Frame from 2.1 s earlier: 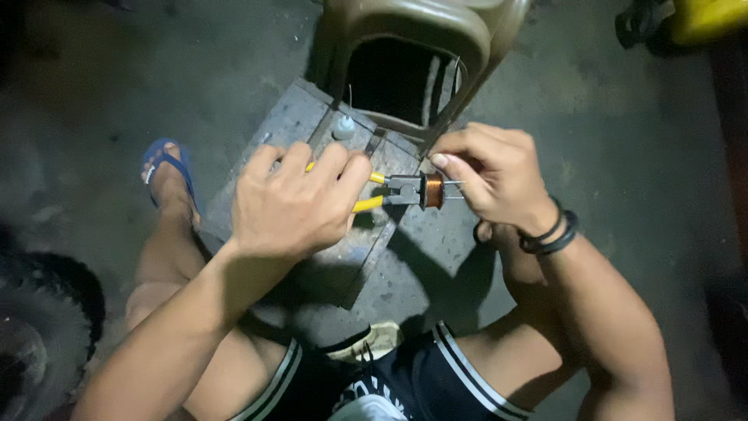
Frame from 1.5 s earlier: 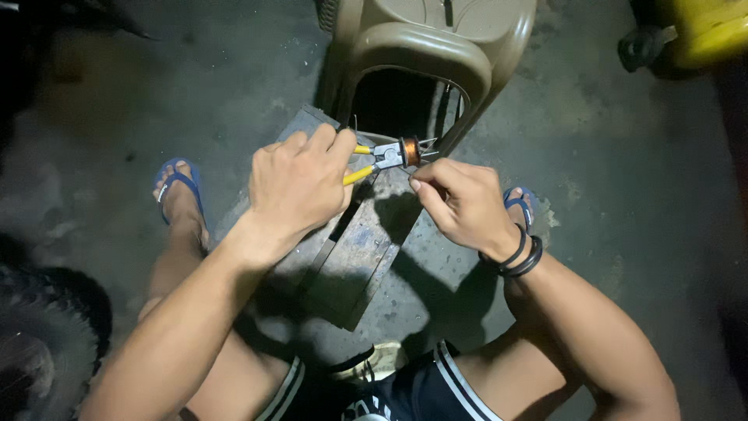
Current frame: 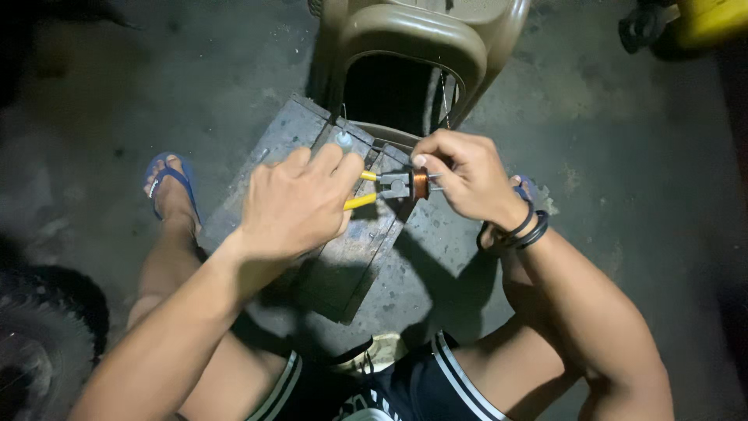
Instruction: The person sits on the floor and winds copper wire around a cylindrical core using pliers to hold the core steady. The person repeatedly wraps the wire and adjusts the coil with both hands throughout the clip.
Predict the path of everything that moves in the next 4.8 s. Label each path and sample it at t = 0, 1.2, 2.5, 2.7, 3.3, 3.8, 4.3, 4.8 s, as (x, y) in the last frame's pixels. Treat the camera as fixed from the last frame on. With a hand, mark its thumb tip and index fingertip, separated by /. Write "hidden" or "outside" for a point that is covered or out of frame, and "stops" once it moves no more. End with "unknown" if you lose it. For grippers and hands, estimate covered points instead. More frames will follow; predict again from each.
yellow-handled pliers: (379, 187) (381, 185) (371, 161) (371, 163) (367, 162) (362, 157) (379, 188) (390, 207)
copper wire coil on black bobbin: (420, 184) (420, 181) (413, 150) (412, 152) (411, 151) (404, 143) (419, 181) (434, 204)
left hand: (344, 194)/(337, 188) (343, 184)/(340, 186) (335, 174)/(329, 168) (339, 175)/(333, 166) (333, 178)/(327, 171) (325, 172)/(318, 164) (348, 186)/(339, 185) (354, 202)/(348, 209)
right hand: (415, 155)/(411, 160) (450, 159)/(448, 169) (418, 183)/(415, 189) (422, 187)/(422, 192) (427, 185)/(424, 189) (424, 198)/(431, 194) (456, 186)/(447, 189) (433, 158)/(425, 159)

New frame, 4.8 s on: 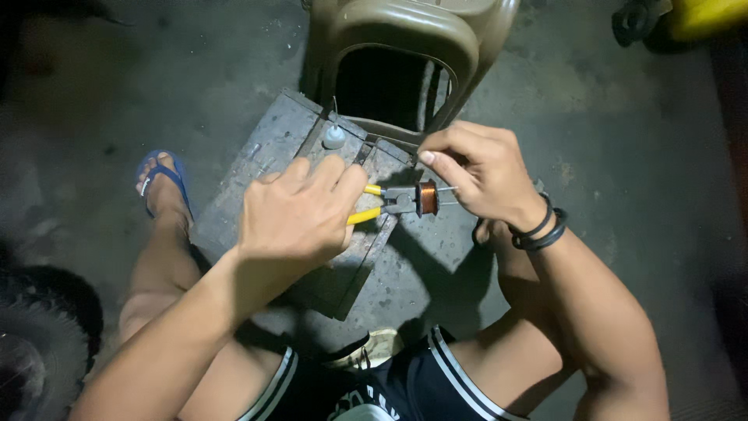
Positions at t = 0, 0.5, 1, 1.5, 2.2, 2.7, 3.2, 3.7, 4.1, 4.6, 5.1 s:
yellow-handled pliers: (382, 201) (360, 162) (372, 189) (382, 202) (363, 165) (382, 204) (366, 164) (368, 181) (383, 216) (363, 170) (373, 183)
copper wire coil on black bobbin: (427, 198) (402, 153) (414, 183) (429, 200) (404, 158) (428, 203) (412, 155) (411, 175) (430, 217) (414, 165) (417, 178)
left hand: (346, 196)/(340, 203) (327, 170)/(321, 163) (340, 190)/(331, 191) (349, 200)/(340, 201) (328, 165)/(320, 169) (342, 187)/(339, 207) (322, 171)/(316, 176) (310, 170)/(321, 183) (325, 191)/(333, 213) (301, 173)/(308, 182) (318, 170)/(325, 184)
right hand: (424, 151)/(417, 152) (419, 194)/(437, 199) (441, 167)/(444, 182) (423, 158)/(415, 164) (426, 182)/(435, 189) (439, 152)/(431, 158) (414, 179)/(414, 181) (430, 175)/(440, 180) (439, 146)/(441, 151) (415, 192)/(415, 195) (435, 179)/(466, 210)

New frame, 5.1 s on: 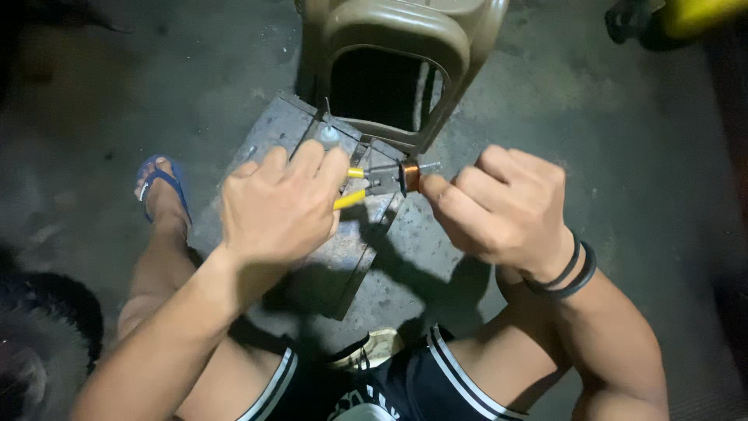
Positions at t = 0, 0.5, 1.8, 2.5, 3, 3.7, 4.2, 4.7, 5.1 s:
yellow-handled pliers: (366, 182) (381, 211) (378, 206) (360, 168) (378, 204) (361, 165) (383, 201) (368, 183) (359, 171)
copper wire coil on black bobbin: (409, 177) (432, 208) (429, 202) (407, 161) (424, 204) (407, 157) (428, 199) (419, 175) (409, 162)
left hand: (311, 171)/(319, 185) (309, 205)/(327, 217) (299, 203)/(317, 216) (296, 172)/(309, 175) (310, 193)/(326, 202) (302, 176)/(309, 176) (323, 189)/(333, 199) (317, 175)/(318, 185) (305, 178)/(306, 181)
right hand: (426, 177)/(457, 207) (417, 154)/(416, 162) (420, 159)/(419, 169) (434, 179)/(452, 205) (426, 152)/(423, 157) (422, 188)/(423, 202) (437, 140)/(434, 148) (409, 193)/(440, 207) (415, 214)/(422, 218)

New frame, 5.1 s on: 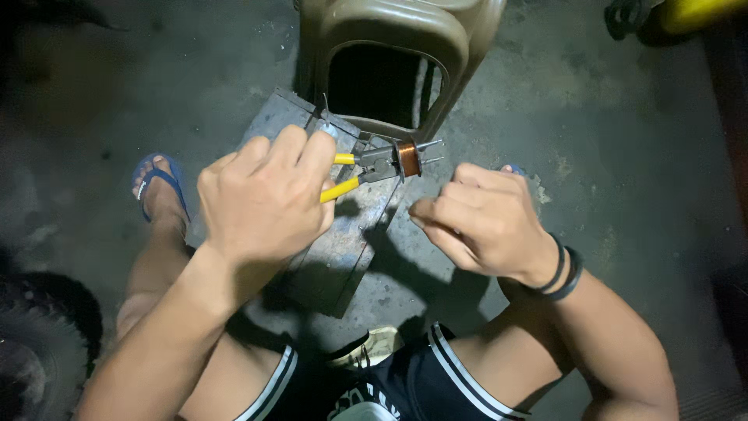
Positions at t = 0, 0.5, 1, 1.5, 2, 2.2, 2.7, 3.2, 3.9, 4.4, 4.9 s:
yellow-handled pliers: (358, 168) (382, 198) (369, 181) (349, 150) (374, 187) (375, 194) (381, 208) (348, 157) (367, 188) (373, 199) (380, 215)
copper wire coil on black bobbin: (408, 159) (430, 194) (419, 173) (396, 137) (422, 180) (424, 187) (431, 202) (396, 141) (412, 178) (421, 193) (430, 209)
left hand: (303, 175)/(304, 178) (319, 180)/(331, 203) (312, 170)/(317, 181) (297, 164)/(297, 157) (300, 182)/(320, 198) (301, 193)/(320, 204) (298, 202)/(321, 221) (308, 175)/(299, 163) (316, 195)/(321, 185) (295, 202)/(319, 215) (325, 195)/(330, 217)
right hand: (415, 211)/(422, 215) (463, 156)/(461, 160) (405, 189)/(431, 201) (429, 204)/(433, 214) (485, 192)/(442, 166) (472, 189)/(444, 157) (428, 139)/(427, 141) (414, 183)/(415, 192) (431, 158)/(435, 176) (429, 152)/(426, 163) (423, 157)/(418, 158)

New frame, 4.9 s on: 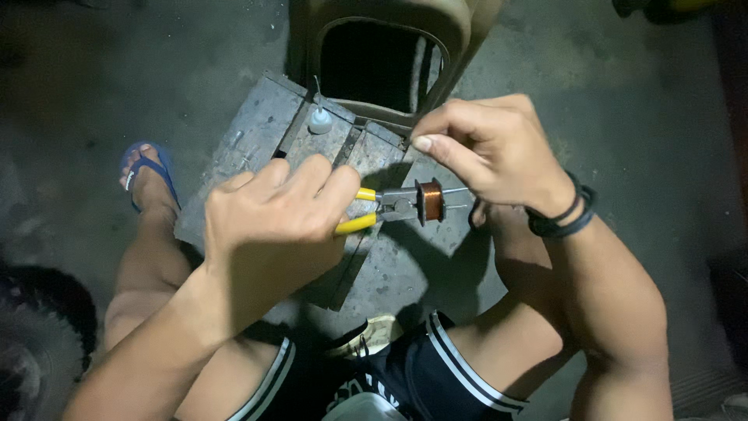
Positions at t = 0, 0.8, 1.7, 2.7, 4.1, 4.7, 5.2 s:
yellow-handled pliers: (378, 207) (351, 159) (367, 189) (354, 167) (365, 163) (369, 174) (356, 147)
copper wire coil on black bobbin: (430, 201) (402, 144) (421, 179) (407, 157) (411, 158) (417, 168) (404, 138)
left hand: (319, 187)/(324, 211) (313, 166)/(298, 166) (278, 196)/(305, 211) (299, 153)/(299, 172) (308, 163)/(317, 162) (314, 167)/(318, 169) (328, 141)/(306, 146)
right hand: (422, 145)/(418, 146) (435, 182)/(431, 187) (470, 143)/(438, 153) (400, 166)/(405, 175) (426, 118)/(427, 140) (428, 124)/(423, 129) (410, 142)/(413, 155)

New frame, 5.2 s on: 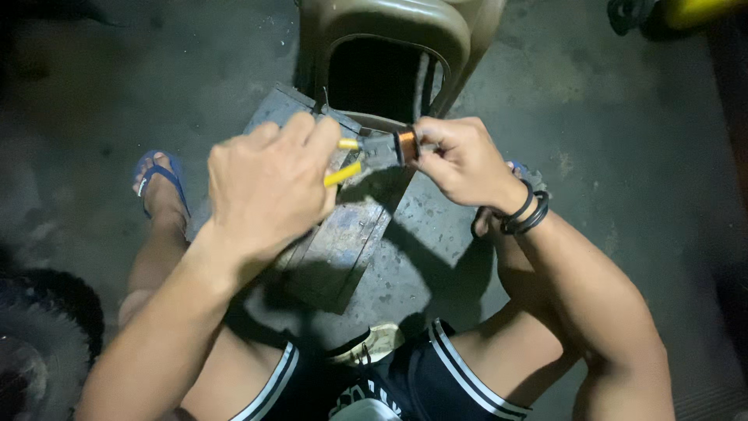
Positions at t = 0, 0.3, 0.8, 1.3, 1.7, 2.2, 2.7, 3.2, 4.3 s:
yellow-handled pliers: (361, 154) (350, 143) (359, 160) (377, 193) (359, 154) (360, 161) (381, 195) (366, 159) (371, 168)
copper wire coil on black bobbin: (407, 146) (393, 131) (403, 150) (424, 189) (407, 145) (406, 152) (430, 193) (416, 148) (423, 160)
left hand: (334, 148)/(314, 153) (308, 151)/(304, 140) (325, 172)/(315, 154) (316, 203)/(325, 190) (325, 156)/(314, 149) (307, 166)/(312, 163) (328, 185)/(333, 190) (321, 155)/(319, 162) (341, 166)/(327, 158)
right hand: (412, 150)/(415, 163) (403, 164)/(404, 168) (419, 157)/(423, 162) (422, 133)/(421, 136) (407, 167)/(429, 177) (419, 169)/(433, 182) (432, 119)/(431, 124) (419, 180)/(414, 184) (417, 160)/(427, 176)

